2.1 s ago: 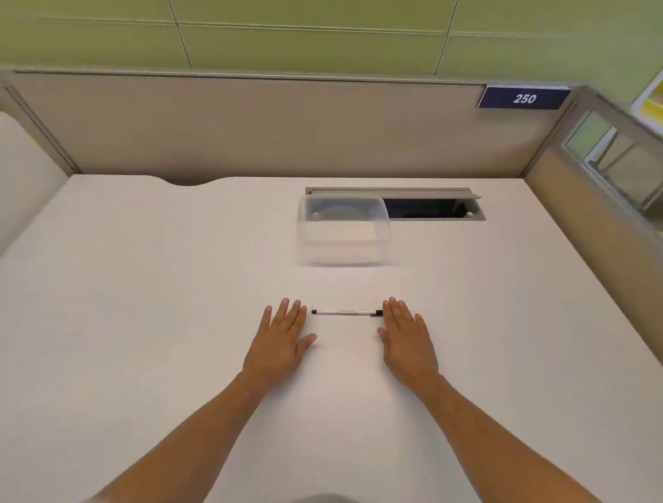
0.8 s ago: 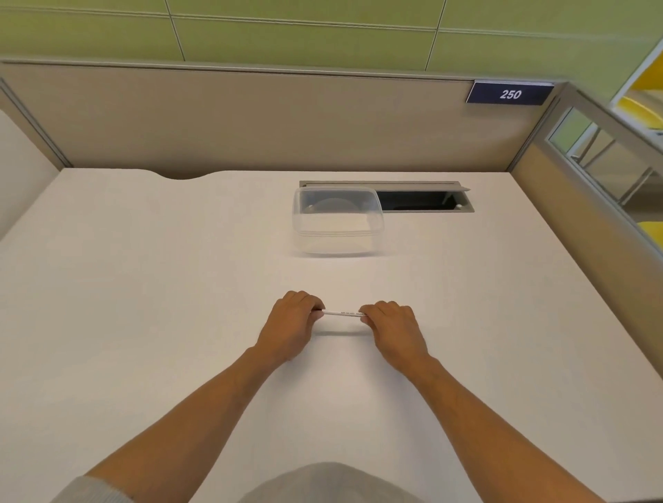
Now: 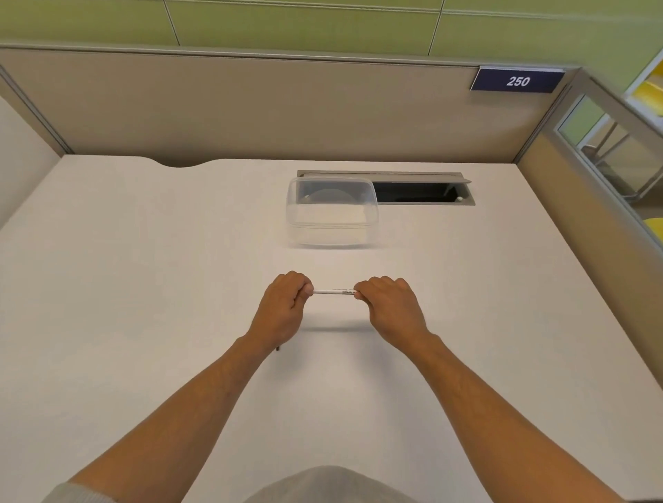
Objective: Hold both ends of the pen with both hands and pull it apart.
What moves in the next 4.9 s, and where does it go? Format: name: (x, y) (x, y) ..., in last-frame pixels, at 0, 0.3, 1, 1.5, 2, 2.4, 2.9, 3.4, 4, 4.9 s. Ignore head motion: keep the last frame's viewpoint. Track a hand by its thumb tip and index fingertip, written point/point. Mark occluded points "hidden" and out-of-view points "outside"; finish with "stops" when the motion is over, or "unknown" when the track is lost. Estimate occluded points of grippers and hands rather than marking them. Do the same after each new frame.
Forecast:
white pen body with black cap: (345, 292) (346, 292) (350, 296) (349, 297) (353, 302) (355, 304) stops
left hand: (306, 284)/(308, 295) (304, 283)/(308, 296) (314, 279)/(312, 308) (312, 282)/(309, 309) (315, 296)/(316, 306) (317, 287)/(317, 319) (316, 295)/(313, 320) (316, 302)/(318, 309) (316, 297)/(319, 315) (316, 302)/(319, 307)
right hand: (363, 290)/(361, 296) (367, 297)/(363, 297) (368, 297)/(365, 299) (366, 297)/(363, 299) (370, 302)/(367, 303) stops

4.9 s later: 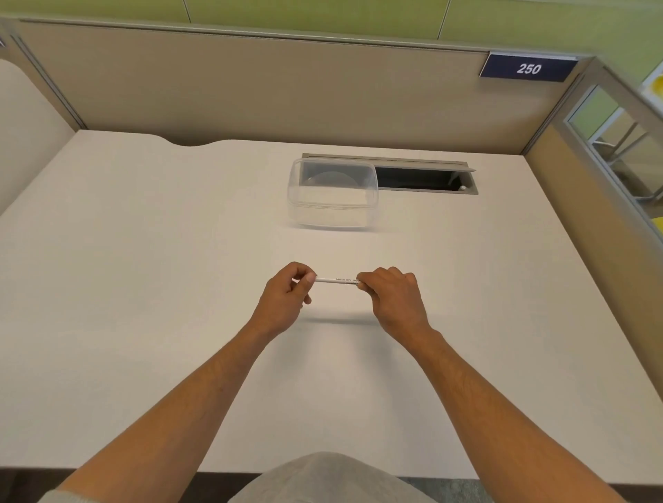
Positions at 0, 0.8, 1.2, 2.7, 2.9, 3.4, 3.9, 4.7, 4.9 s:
left hand: (309, 275)/(312, 281) (307, 269)/(305, 283) (306, 265)/(307, 281) (306, 266)/(306, 299) (305, 277)/(307, 284) (308, 272)/(299, 297) (309, 279)/(309, 288) (308, 279)/(309, 290) (306, 269)/(301, 294)

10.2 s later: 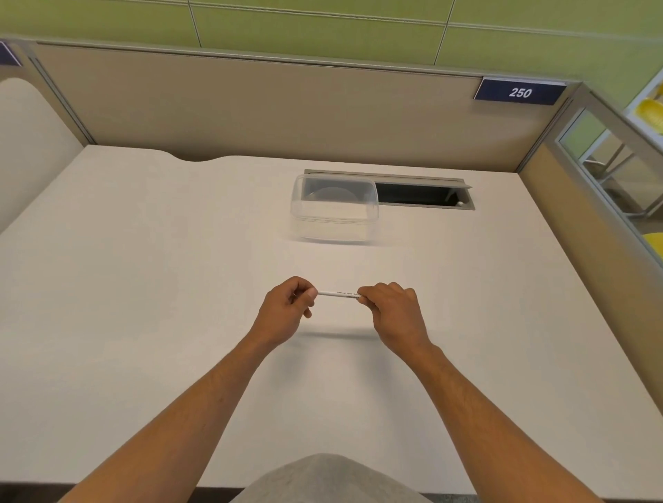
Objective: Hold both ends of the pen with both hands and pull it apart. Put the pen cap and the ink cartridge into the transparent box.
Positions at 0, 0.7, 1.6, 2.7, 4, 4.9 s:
white pen body with black cap: (350, 296) (345, 295) (355, 289) (346, 293) (348, 303) (338, 285)
short black pen end cap: hidden (307, 293) (292, 280) (278, 269) stops
left hand: (312, 291)/(313, 298) (306, 283)/(294, 305) (283, 266)/(275, 296) (281, 277)/(276, 278) (264, 301)/(261, 286) (264, 301)/(262, 286)
right hand: (364, 295)/(360, 297) (359, 294)/(355, 297) (366, 289)/(361, 292) (356, 292)/(351, 294) (351, 305)/(338, 293) (336, 287)/(332, 297)

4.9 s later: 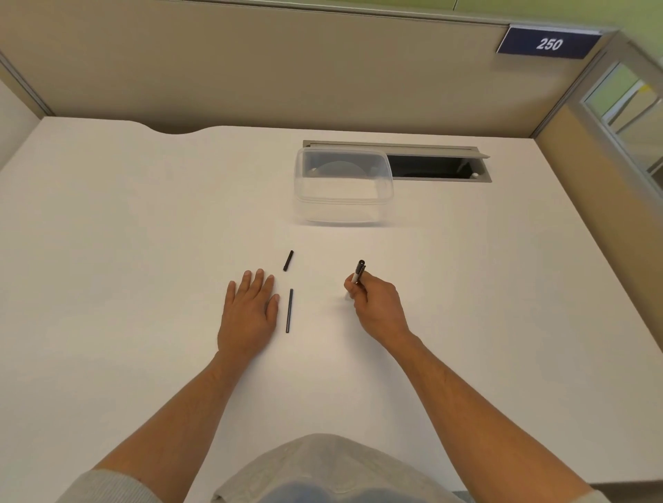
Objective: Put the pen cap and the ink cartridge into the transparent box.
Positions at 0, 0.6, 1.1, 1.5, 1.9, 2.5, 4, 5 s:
white pen body with black cap: (356, 277) (362, 278) (361, 279) (361, 277) (364, 275) (396, 285) (414, 274) (395, 260)
thin dark ink cartridge: hidden hidden hidden hidden hidden (365, 302) (351, 223) (341, 190)
left hand: (272, 296)/(268, 278) (273, 297)/(267, 277) (272, 297)/(267, 278) (272, 297)/(267, 278) (272, 297)/(267, 278) (297, 290)/(297, 280) (345, 235)/(342, 226) (337, 182)/(325, 186)
right hand: (355, 280)/(351, 290) (360, 283)/(355, 293) (359, 281)/(356, 291) (359, 277)/(359, 287) (359, 275)/(360, 284) (392, 279)/(384, 291) (409, 267)/(400, 275) (392, 254)/(381, 260)

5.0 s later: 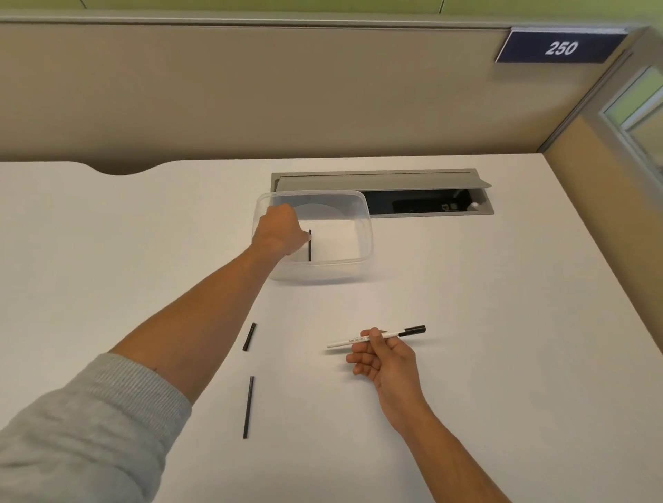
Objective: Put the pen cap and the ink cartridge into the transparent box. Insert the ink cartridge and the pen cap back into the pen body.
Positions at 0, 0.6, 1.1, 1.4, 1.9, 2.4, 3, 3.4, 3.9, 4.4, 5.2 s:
white pen body with black cap: (376, 338) (387, 372) (390, 397) (383, 404) (380, 405) (371, 405) (373, 400) (379, 398) (374, 392) (377, 390) (381, 378)
thin dark ink cartridge: (249, 407) (249, 407) (250, 393) (255, 396) (279, 407) (297, 397) (292, 385) (296, 386) (315, 393) hidden hidden
left hand: (307, 233)/(292, 240) (278, 338)/(268, 334) (258, 397)/(238, 399) (242, 408)/(241, 410) (277, 404)/(274, 410) (298, 394)/(293, 395) (293, 380)/(287, 385) (295, 382)/(274, 371) (310, 391)/(313, 390) (316, 399)/(323, 381) (250, 348)/(250, 345)
right hand: (372, 331)/(360, 336) (380, 365)/(369, 371) (383, 389)/(371, 397) (376, 396)/(363, 402) (374, 397)/(360, 403) (364, 397)/(352, 403) (367, 391)/(354, 396) (372, 389)/(360, 393) (369, 383)/(356, 386) (373, 380)/(359, 382) (376, 372)/(363, 375)

